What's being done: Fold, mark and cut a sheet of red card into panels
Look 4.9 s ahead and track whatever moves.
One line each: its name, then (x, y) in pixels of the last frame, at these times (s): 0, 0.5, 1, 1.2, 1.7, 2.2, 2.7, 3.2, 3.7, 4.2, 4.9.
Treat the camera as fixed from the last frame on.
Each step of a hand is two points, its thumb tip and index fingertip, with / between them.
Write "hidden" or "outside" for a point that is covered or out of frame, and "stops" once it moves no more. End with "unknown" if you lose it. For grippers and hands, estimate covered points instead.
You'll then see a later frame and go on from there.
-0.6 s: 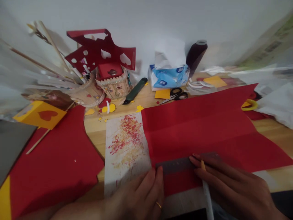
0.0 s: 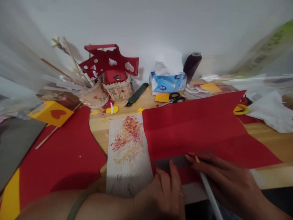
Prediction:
creased red card sheet: (197, 134) (197, 134) (197, 134) (197, 134) (197, 134) (197, 134) (197, 134) (197, 134) (199, 139) (164, 146) (162, 145)
metal ruler: (182, 160) (180, 161) (181, 161) (180, 161) (179, 162) (178, 161) (180, 161) (183, 161) (204, 164) (205, 166) (200, 164)
white marking pencil: (209, 191) (203, 134) (173, 142) (173, 143) (178, 142) (193, 140) (202, 140) (250, 182) (258, 206) (250, 206) (238, 198)
left hand: (180, 187)/(177, 171) (182, 189)/(177, 173) (181, 186)/(176, 173) (182, 186)/(175, 173) (180, 187)/(176, 172) (182, 188)/(176, 172) (182, 189)/(177, 172) (180, 189)/(179, 171) (174, 200)/(177, 184) (134, 199)/(141, 186) (178, 191)/(181, 177)
right hand: (204, 171)/(191, 164) (181, 148)/(179, 148) (157, 152)/(160, 156) (157, 153)/(160, 156) (161, 151)/(164, 156) (174, 149)/(177, 153) (181, 146)/(185, 144) (220, 167)/(206, 153) (240, 192)/(231, 174) (235, 191)/(229, 181) (232, 190)/(215, 176)

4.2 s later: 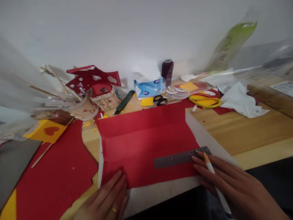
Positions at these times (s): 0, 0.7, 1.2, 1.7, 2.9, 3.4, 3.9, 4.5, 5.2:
white marking pencil: (217, 185) (213, 182) (212, 178) (213, 179) (215, 177) (214, 175) (206, 140) (224, 155) (217, 137)
left hand: (121, 198)/(129, 186) (159, 184)/(164, 172) (161, 183)/(163, 169) (161, 184)/(163, 169) (159, 180)/(164, 167) (159, 175)/(166, 163) (171, 186)/(165, 165) (162, 177)/(165, 166) (165, 179)/(165, 165)
right hand: (210, 176)/(197, 166) (211, 177)/(192, 165) (213, 177)/(193, 163) (209, 178)/(193, 166) (207, 178)/(193, 167) (209, 175)/(193, 161) (190, 133)/(187, 135) (203, 149)/(200, 147) (205, 130)/(196, 132)

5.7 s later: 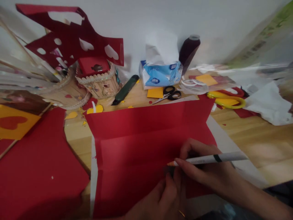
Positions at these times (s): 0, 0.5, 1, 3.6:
metal ruler: (185, 170) (183, 172) (191, 170) hidden
white marking pencil: (207, 159) (206, 161) (227, 161) outside
right hand: (174, 160)/(184, 164) (172, 161)/(181, 165) (188, 159)/(199, 165) outside

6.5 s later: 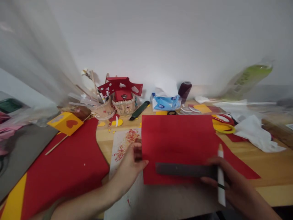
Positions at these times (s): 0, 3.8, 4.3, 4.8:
creased red card sheet: (183, 147) (179, 140) stops
metal ruler: (187, 170) hidden hidden (166, 162)

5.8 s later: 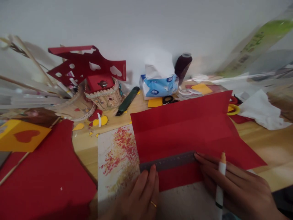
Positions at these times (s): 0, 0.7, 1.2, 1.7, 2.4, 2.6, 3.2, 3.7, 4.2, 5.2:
metal ruler: (168, 162) (168, 161) (167, 162) (168, 162) (159, 163) (159, 163) (165, 162) (169, 162) (170, 161) (175, 179)
white marking pencil: (221, 187) (221, 191) (221, 189) (192, 171) (156, 147) (156, 148) (180, 143) (204, 142) (218, 138) outside
left hand: (154, 195)/(159, 176) (169, 192)/(167, 174) (167, 188)/(168, 171) (168, 188)/(168, 171) (169, 188)/(165, 175) (169, 189)/(166, 174) (168, 190)/(168, 172) (166, 189)/(167, 172) (165, 191)/(167, 172) (174, 215)/(177, 188)

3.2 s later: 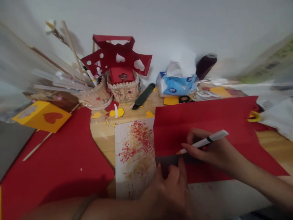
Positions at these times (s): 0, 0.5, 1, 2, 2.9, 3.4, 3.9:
metal ruler: (179, 159) (183, 160) (184, 160) (190, 177) (136, 125) (143, 112) (128, 128)
white marking pencil: (204, 142) (230, 143) (246, 142) outside outside outside (280, 125)
left hand: (186, 185)/(184, 169) (184, 185)/(183, 169) (183, 186)/(184, 169) (194, 209)/(195, 185) (129, 139)/(130, 134) (150, 114)/(147, 105) (103, 115)/(110, 116)
right hand: (181, 145)/(192, 150) (201, 145)/(214, 148) (216, 141)/(227, 147) (287, 202)/(279, 190) unknown

